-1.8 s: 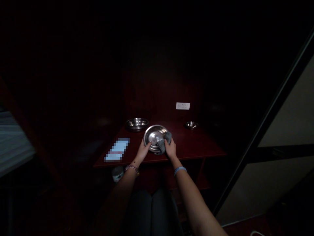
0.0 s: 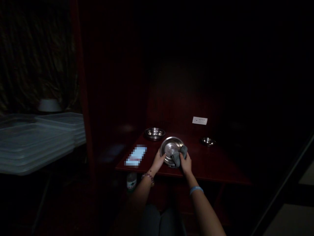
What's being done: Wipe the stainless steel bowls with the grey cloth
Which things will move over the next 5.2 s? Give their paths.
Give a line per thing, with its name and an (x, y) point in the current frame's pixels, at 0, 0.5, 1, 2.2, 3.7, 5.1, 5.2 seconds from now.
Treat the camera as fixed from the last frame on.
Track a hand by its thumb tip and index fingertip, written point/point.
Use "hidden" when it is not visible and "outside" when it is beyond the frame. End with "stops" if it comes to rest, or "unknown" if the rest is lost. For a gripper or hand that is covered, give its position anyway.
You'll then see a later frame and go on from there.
left hand: (166, 153)/(165, 145) (166, 152)/(165, 147) (172, 156)/(167, 145) (165, 149)/(164, 144) (170, 155)/(169, 148) stops

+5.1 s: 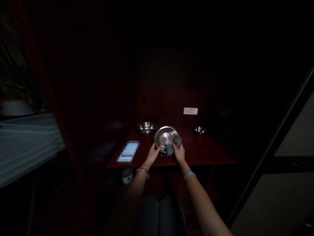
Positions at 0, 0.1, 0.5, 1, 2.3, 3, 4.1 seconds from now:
left hand: (162, 146)/(160, 141) (162, 146)/(160, 141) (161, 146)/(160, 141) (161, 146)/(160, 141) (163, 146)/(158, 138) (160, 145)/(159, 140) (154, 142)/(155, 144)

